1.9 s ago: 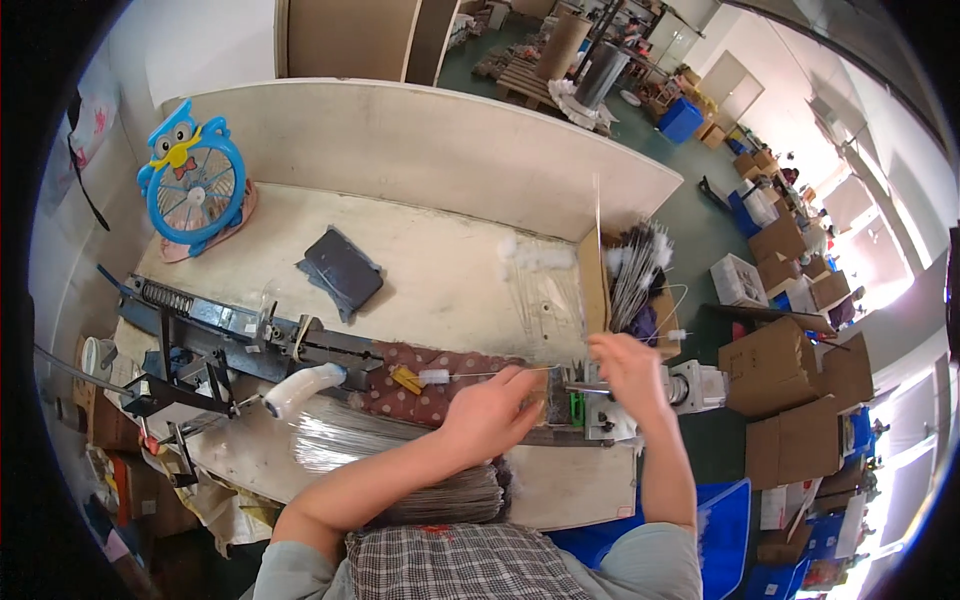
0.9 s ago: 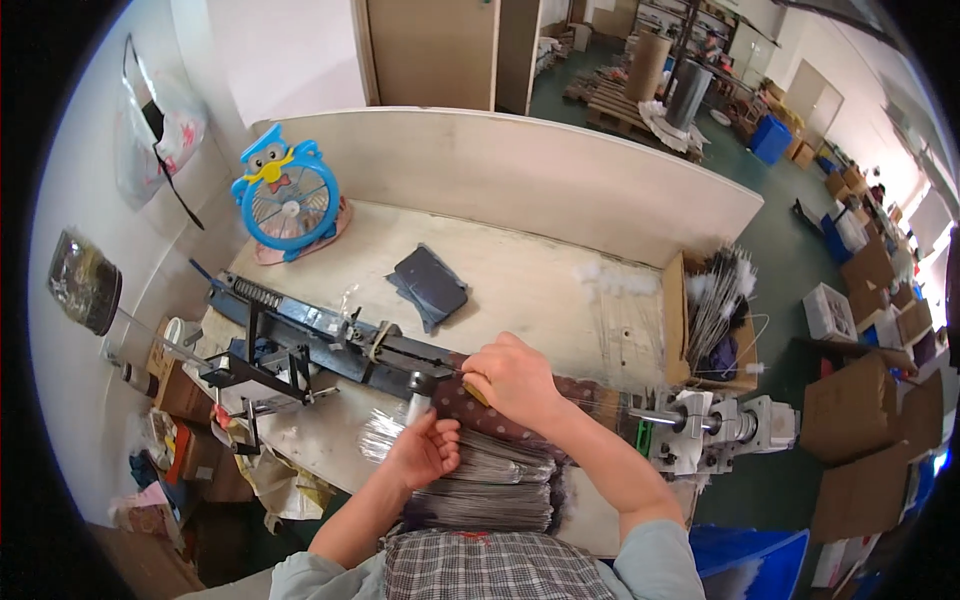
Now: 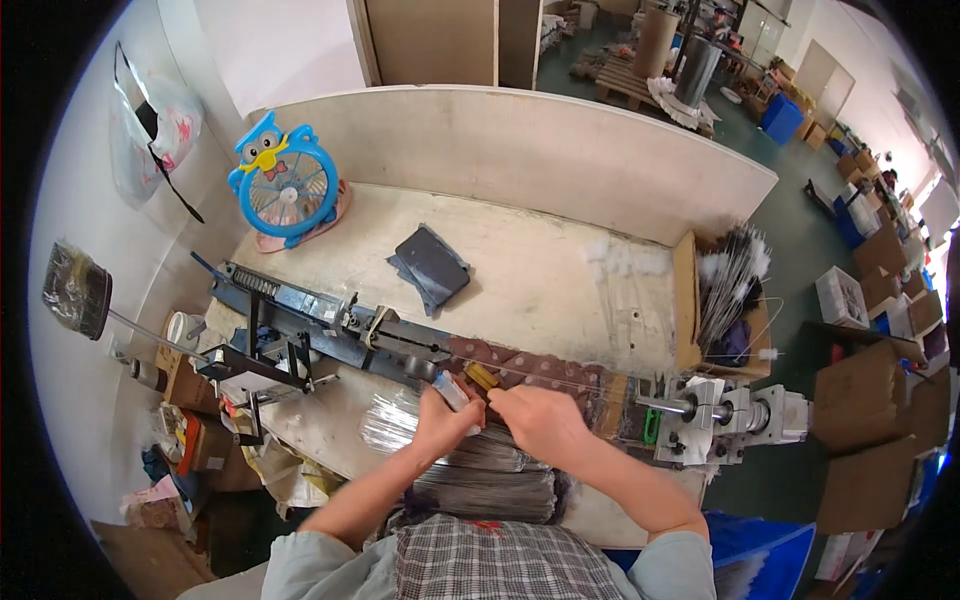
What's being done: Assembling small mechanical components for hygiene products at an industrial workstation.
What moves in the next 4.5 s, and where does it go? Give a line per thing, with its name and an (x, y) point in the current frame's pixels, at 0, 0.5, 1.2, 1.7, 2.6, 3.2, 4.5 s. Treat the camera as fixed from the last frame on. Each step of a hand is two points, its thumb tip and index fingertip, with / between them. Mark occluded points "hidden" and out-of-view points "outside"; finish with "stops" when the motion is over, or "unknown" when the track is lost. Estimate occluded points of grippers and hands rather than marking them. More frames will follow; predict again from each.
small brass clip: (480, 376) (499, 392) (551, 353) (572, 379) (501, 362) (484, 358) (494, 356)
white bristle tuft: hidden hidden (474, 394) (551, 371) (473, 361) stops
left hand: (478, 403)/(475, 398) (329, 384)/(341, 389) (479, 400)/(488, 410) (547, 379)/(558, 379) (450, 353)/(492, 358) (470, 367)/(479, 365) (477, 368)/(485, 366)
right hand: (503, 414)/(495, 398) (502, 401)/(509, 390) (556, 367)/(555, 353) (579, 394)/(574, 380) (503, 366)/(505, 355) (495, 377)/(490, 359) (500, 379)/(496, 358)

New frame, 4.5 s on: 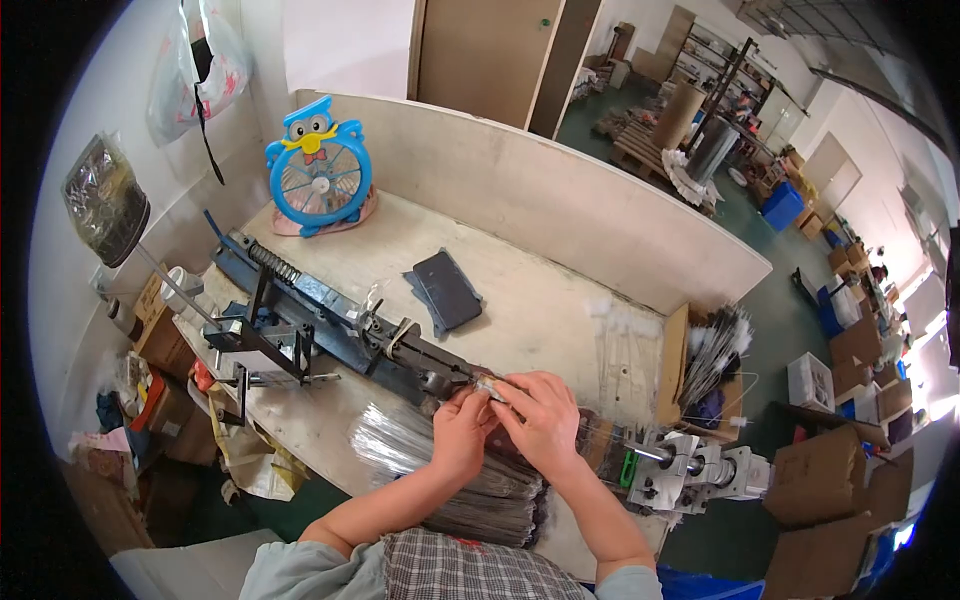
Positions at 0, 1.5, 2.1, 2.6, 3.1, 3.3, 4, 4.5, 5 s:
white bristle tuft: (485, 384) (505, 396) stops
left hand: (481, 392)/(488, 392) (462, 409)/(477, 405) (351, 423)/(331, 387) (256, 429)/(250, 426) (257, 432)/(255, 429) (292, 417)/(291, 412) (286, 387)/(295, 389) (270, 392)/(273, 398) (257, 396)/(268, 404)
right hand: (503, 406)/(504, 386) (520, 448)/(522, 440) (531, 441)/(533, 436) (533, 438)/(536, 436) (531, 443)/(534, 439) (528, 443)/(532, 441) (521, 449)/(525, 445) (524, 448)/(527, 445) (519, 467)/(521, 464)

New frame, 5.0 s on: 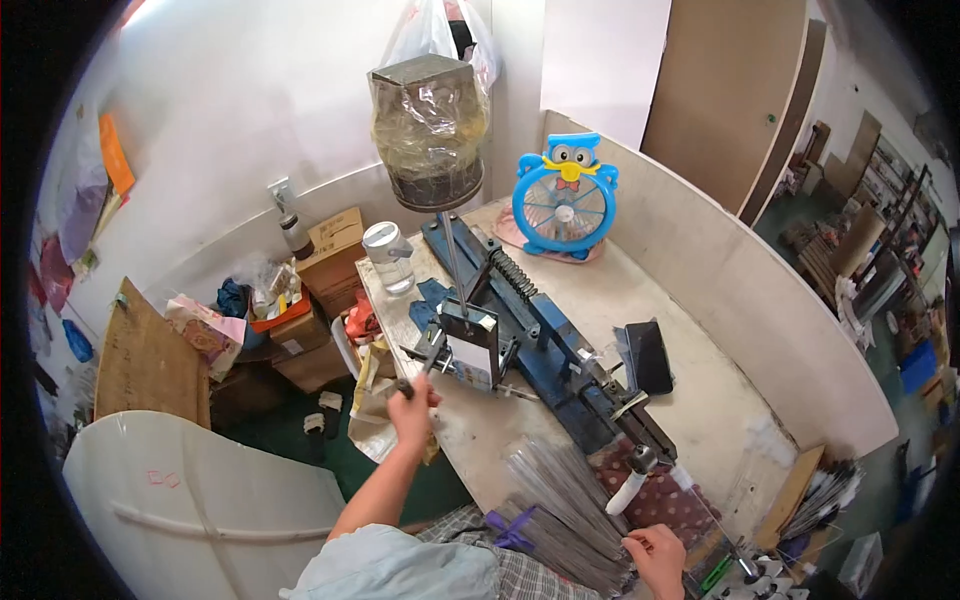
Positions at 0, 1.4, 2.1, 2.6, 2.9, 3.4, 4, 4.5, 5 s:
white-wrapped clamp lever: (627, 490) (627, 490) (627, 490) (624, 492) (596, 463) (596, 463) (596, 463) (577, 438) (624, 484)
black dispenser lever: (426, 364) (428, 367) (407, 372) (416, 374) stops
thin wire brush stem: (706, 508) (706, 508) (706, 508) (706, 508) (706, 508) (690, 493) hidden hidden hidden
white bristle tuft: (681, 477) (681, 477) (681, 477) (681, 477) (681, 477) (660, 458) hidden hidden hidden
left hand: (421, 376)/(426, 387) (465, 386)/(456, 392) (389, 407)/(383, 412) (657, 494)/(651, 494) (615, 475)/(622, 507) (722, 523)/(729, 522) (642, 534)/(659, 529) (579, 442)/(597, 472) (622, 485)/(590, 484)
right hand: (636, 538)/(637, 536) (631, 533)/(634, 531) (634, 538)/(638, 540) (637, 538)/(636, 537) (653, 546)/(656, 541) (651, 578)/(658, 564) (728, 537)/(730, 531) (654, 473)/(659, 468) (651, 461)/(653, 458)

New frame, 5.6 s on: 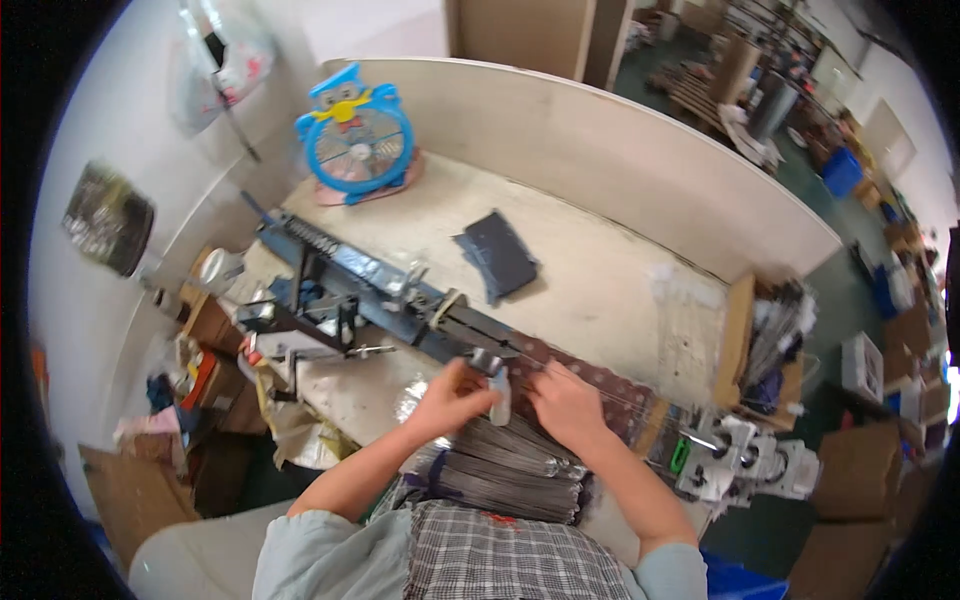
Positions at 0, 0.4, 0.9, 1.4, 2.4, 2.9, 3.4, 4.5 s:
small brass clip: (529, 390) (530, 400) (594, 376) (570, 358) (545, 358) (540, 361) hidden (540, 383)
white bristle tuft: hidden hidden (559, 391) (536, 357) (534, 356) (536, 368) (548, 364) (543, 360)
left hand: (487, 389)/(480, 384) (357, 352)/(368, 362) (545, 398)/(552, 406) (532, 370)/(540, 373) (529, 366)/(542, 368) (534, 372)/(537, 369) (535, 370)/(542, 369) (457, 392)/(460, 373)
right hand: (533, 392)/(535, 386) (540, 408)/(547, 398) (610, 384)/(611, 371) (588, 370)/(593, 359) (551, 379)/(551, 361) (556, 386)/(555, 366) (560, 385)/(564, 367) (570, 445)/(571, 433)

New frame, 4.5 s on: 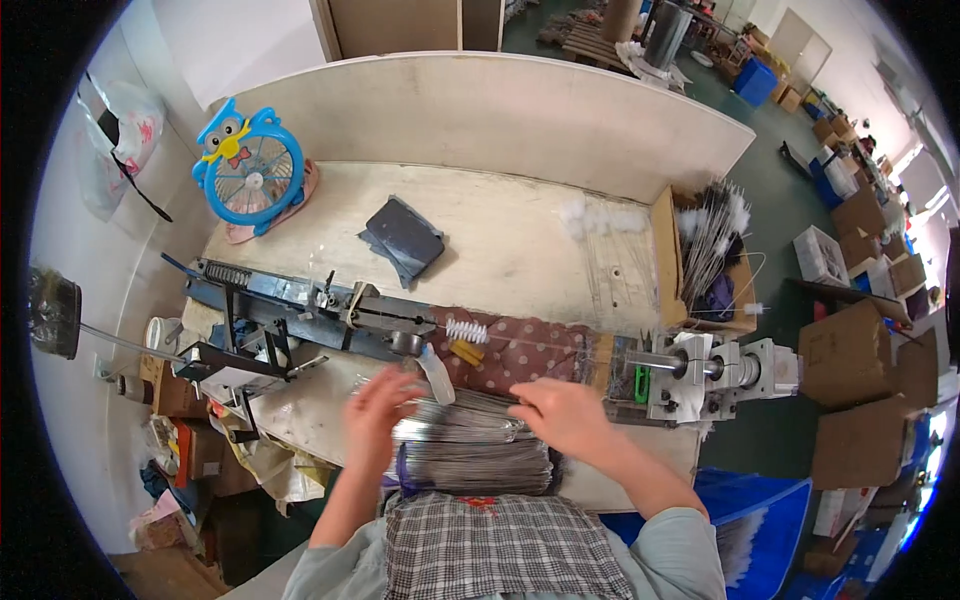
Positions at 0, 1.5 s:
left hand: (392, 385)/(394, 366) (502, 405)/(515, 414)
right hand: (519, 407)/(518, 395) (577, 453)/(570, 443)

